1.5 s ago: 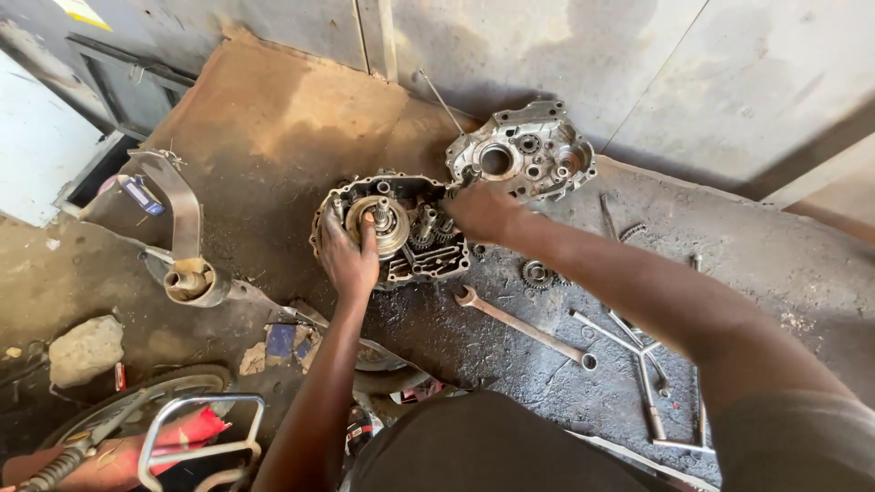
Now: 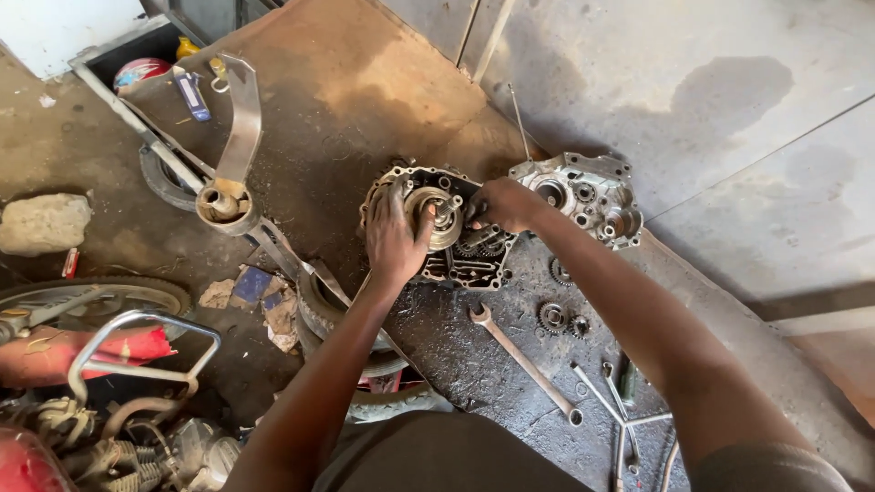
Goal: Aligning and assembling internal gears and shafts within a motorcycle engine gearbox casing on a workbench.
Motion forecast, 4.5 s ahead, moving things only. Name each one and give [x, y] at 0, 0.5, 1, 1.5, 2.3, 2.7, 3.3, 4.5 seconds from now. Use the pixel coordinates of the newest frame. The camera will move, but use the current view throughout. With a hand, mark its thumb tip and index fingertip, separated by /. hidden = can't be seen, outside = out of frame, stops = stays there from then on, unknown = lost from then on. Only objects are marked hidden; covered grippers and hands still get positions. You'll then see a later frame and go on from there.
engine casing half with crankshaft and gears: [440, 227] [441, 226] [450, 226] [457, 226] [457, 216] stops
left hand: [431, 210]/[403, 178] [429, 208]/[402, 180] [421, 185]/[416, 183] [434, 171]/[435, 168] [438, 166]/[441, 168] stops
right hand: [467, 231]/[471, 221] [471, 226]/[468, 216] [476, 232]/[471, 224] [487, 237]/[482, 221] [486, 243]/[480, 243] [485, 252]/[480, 248] [486, 248]/[482, 247] [477, 234]/[469, 233]

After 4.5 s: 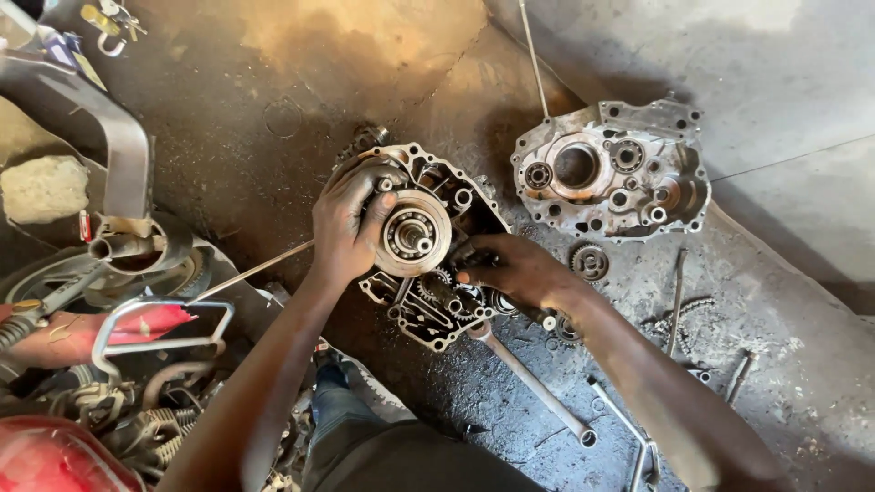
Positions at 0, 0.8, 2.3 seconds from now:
left hand: [390, 190]/[398, 181] [387, 193]/[382, 181] [357, 227]/[327, 191]
right hand: [459, 274]/[453, 261] [448, 273]/[449, 248] [455, 226]/[456, 207]

